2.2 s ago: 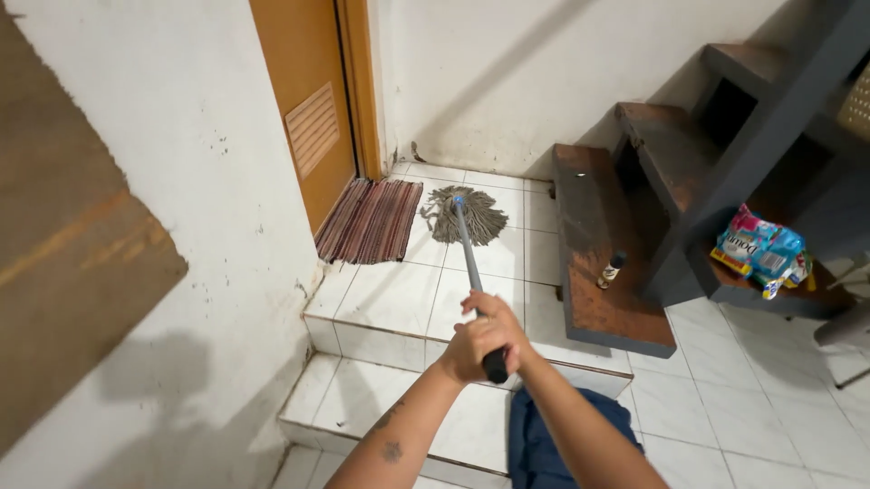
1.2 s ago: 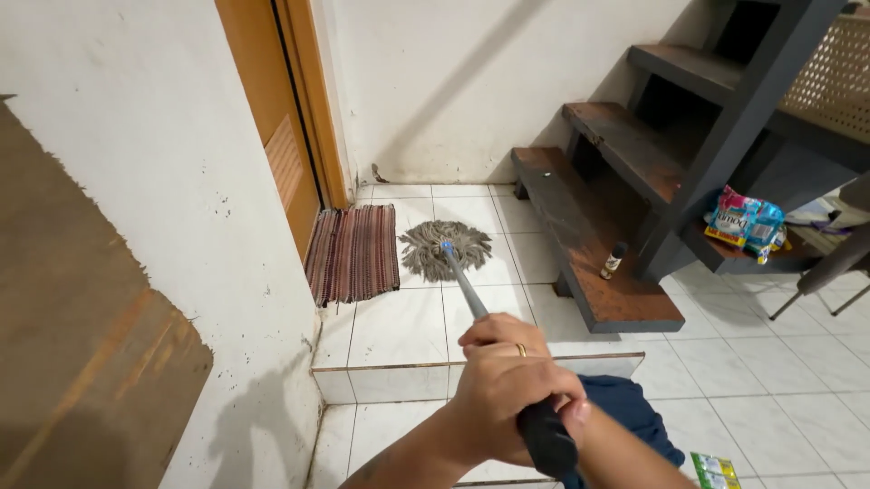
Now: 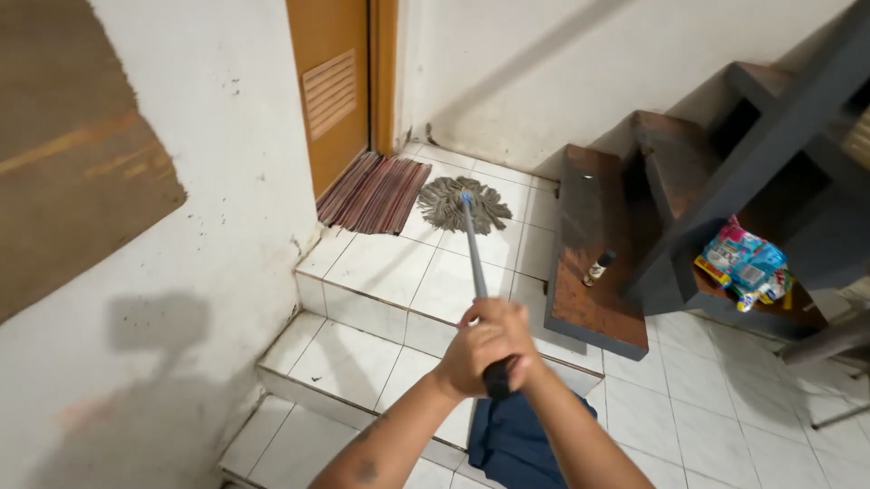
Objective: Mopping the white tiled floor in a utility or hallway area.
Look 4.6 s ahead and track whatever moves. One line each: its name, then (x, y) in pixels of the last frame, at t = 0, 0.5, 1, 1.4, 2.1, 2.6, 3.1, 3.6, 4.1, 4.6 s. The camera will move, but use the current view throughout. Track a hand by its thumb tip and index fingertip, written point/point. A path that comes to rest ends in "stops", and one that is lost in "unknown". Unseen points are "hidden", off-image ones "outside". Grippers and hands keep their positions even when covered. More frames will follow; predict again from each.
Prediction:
string mop with gray handle: (473, 250) (472, 251) (395, 209) (406, 210) (410, 182) (457, 206) (506, 253) (520, 229) (462, 197) (395, 193)
left hand: (528, 371)/(521, 367) (500, 353)/(490, 342) (402, 291)/(393, 285) (391, 319)/(387, 304) (420, 259)/(416, 252) (472, 280)/(466, 277) (583, 337)/(587, 322) (563, 308)/(563, 299) (456, 269)/(448, 262) (399, 248)/(391, 236)
right hand: (473, 339)/(471, 336) (465, 325)/(460, 312) (386, 264)/(388, 266) (386, 296)/(387, 288) (398, 253)/(406, 235) (439, 270)/(444, 259) (504, 331)/(504, 323) (511, 296)/(508, 294) (437, 254)/(441, 243) (382, 254)/(388, 250)

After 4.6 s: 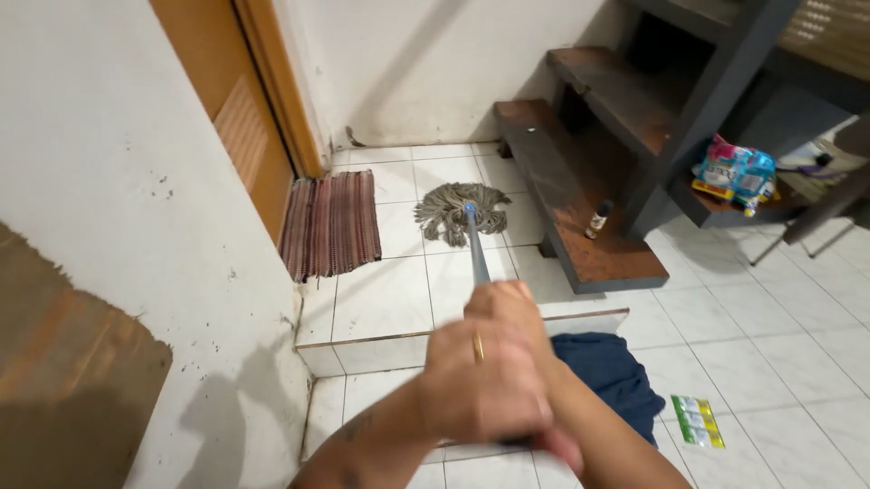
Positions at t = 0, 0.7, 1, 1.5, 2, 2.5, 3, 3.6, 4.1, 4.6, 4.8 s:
string mop with gray handle: (476, 250) (496, 241) (534, 209) (647, 245) (610, 215) (551, 213) (509, 201) (535, 222) (648, 265) (616, 240) (728, 272)
left hand: (550, 330)/(531, 319) (572, 381)/(561, 371) (587, 291)/(577, 287) outside/(859, 345) (611, 293)/(592, 252) (580, 283)/(579, 262) (550, 280)/(535, 240) (558, 311)/(557, 288) (726, 356)/(721, 333) (622, 315)/(620, 275) (779, 276)/(772, 238)
right hand: (472, 319)/(476, 311) (487, 312)/(488, 298) (553, 281)/(533, 260) (608, 263)/(609, 237) (621, 285)/(630, 262) (577, 309)/(586, 294) (514, 298)/(529, 268) (552, 331)/(562, 307) (778, 412)/(769, 380) (661, 351)/(675, 325) outside

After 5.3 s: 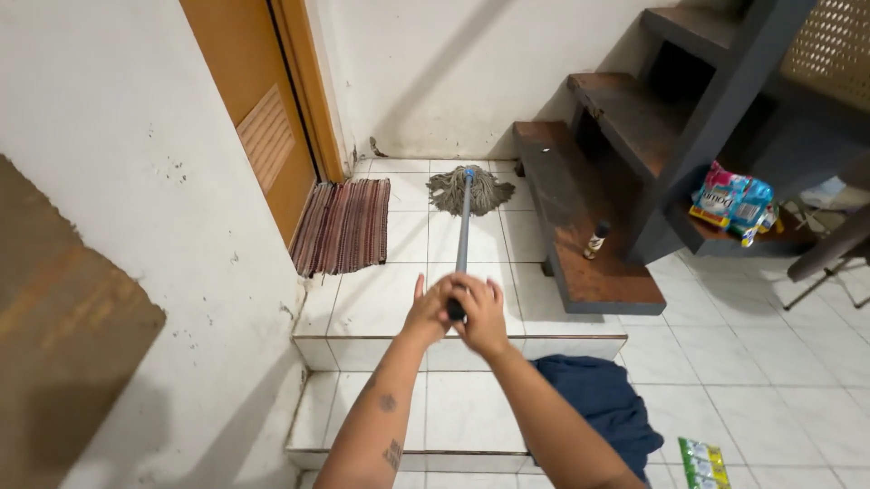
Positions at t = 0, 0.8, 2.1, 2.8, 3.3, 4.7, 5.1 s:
string mop with gray handle: (465, 225) (418, 224) (568, 284) (545, 268) (421, 218) (445, 229) (542, 265)
left hand: (465, 303)/(468, 276) (449, 304)/(450, 285) (665, 335)/(656, 326) (638, 310)/(625, 306) (461, 278)/(461, 268) (477, 295)/(478, 285) (620, 306)/(610, 276)
right hand: (443, 308)/(451, 285) (410, 314)/(425, 300) (721, 398)/(703, 368) (662, 360)/(662, 363) (425, 276)/(437, 284) (439, 322)/(452, 317) (637, 387)/(645, 348)

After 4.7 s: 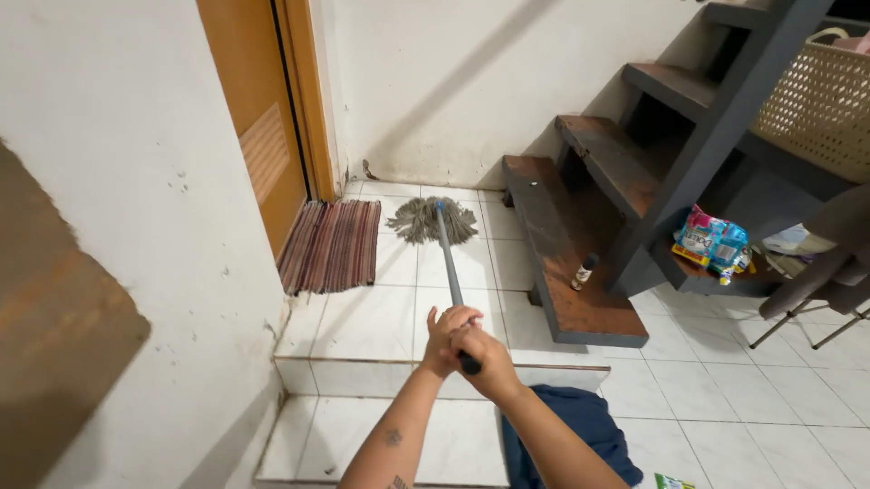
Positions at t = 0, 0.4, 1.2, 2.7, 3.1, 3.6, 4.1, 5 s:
string mop with gray handle: (449, 259) (551, 299) (562, 292) (372, 272) (428, 251) (540, 312) (596, 309) (442, 260)
left hand: (477, 325)/(479, 315) (621, 340)/(612, 310) (611, 337)/(613, 329) (448, 378)/(441, 364) (481, 353)/(480, 347) (711, 448)/(674, 432) (763, 358)/(728, 376) (577, 252)/(543, 259)
right hand: (442, 353)/(456, 348) (648, 421)/(653, 383) (650, 399)/(659, 368) (378, 311)/(385, 309) (430, 318)/(441, 322) (538, 362)/(551, 366) (681, 342)/(602, 339) (541, 242)/(503, 255)

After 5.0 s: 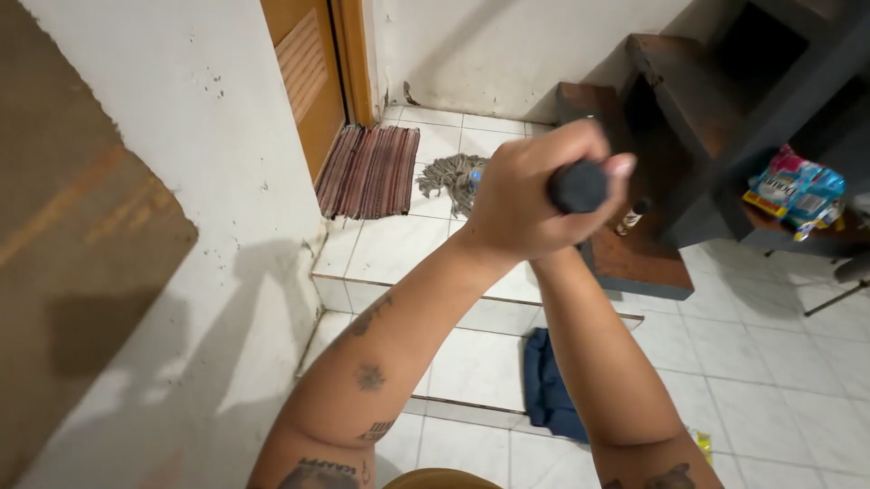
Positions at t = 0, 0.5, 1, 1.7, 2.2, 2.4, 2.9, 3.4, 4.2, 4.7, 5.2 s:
string mop with gray handle: (478, 178) (442, 188) (465, 181) (551, 239) (584, 252) (548, 232) (466, 215) (401, 195) (457, 198) (545, 247) (573, 253)
left hand: (629, 175)/(589, 181) (537, 270)/(511, 261) (520, 274)/(506, 274) (624, 355)/(611, 356) (659, 339)/(638, 343) (625, 334)/(608, 336) (528, 284)/(512, 287) (459, 260)/(456, 260) (519, 271)/(520, 275) (644, 357)/(653, 352) (632, 349)/(629, 337)
right hand: (589, 170)/(544, 181) (463, 209)/(461, 219) (455, 229)/(469, 244) (536, 318)/(551, 324) (669, 347)/(583, 316) (572, 297)/(546, 297) (472, 267)/(472, 264) (399, 238)/(410, 251) (479, 260)/(467, 252) (545, 308)/(541, 294) (577, 321)/(560, 300)

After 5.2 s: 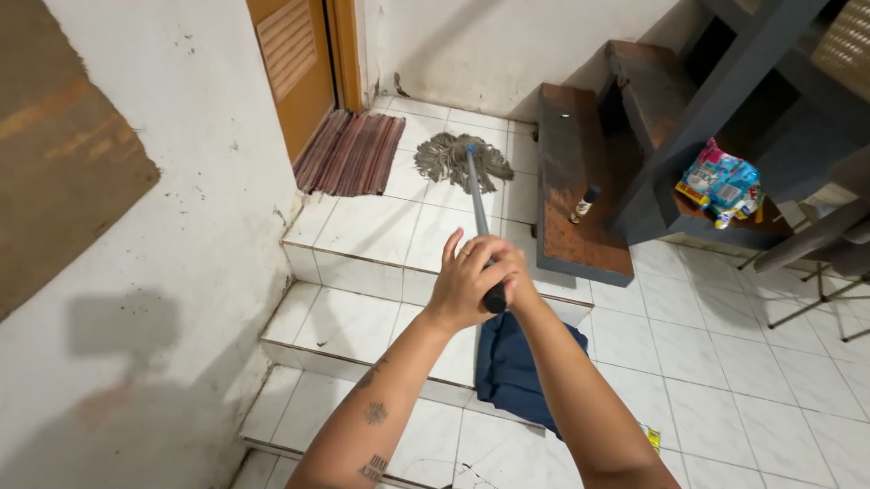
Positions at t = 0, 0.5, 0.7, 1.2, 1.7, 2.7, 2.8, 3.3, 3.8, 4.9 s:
string mop with gray handle: (477, 198) (437, 167) (431, 161) (363, 136) (393, 138) (503, 181) (503, 172) (457, 184) (386, 119) (424, 126)
left hand: (515, 280)/(514, 270) (469, 231)/(472, 232) (440, 247)/(439, 239) (372, 204)/(369, 208) (400, 174)/(390, 169) (570, 242)/(569, 242) (542, 243)/(542, 241) (575, 260)/(551, 236) (420, 194)/(415, 187) (460, 183)/(460, 181)
right hand: (480, 261)/(473, 247) (445, 226)/(442, 224) (419, 236)/(421, 220) (362, 205)/(365, 195) (416, 207)/(418, 208) (516, 235)/(508, 228) (514, 239)/(506, 229) (453, 223)/(456, 205) (385, 175)/(393, 172) (441, 181)/(428, 166)

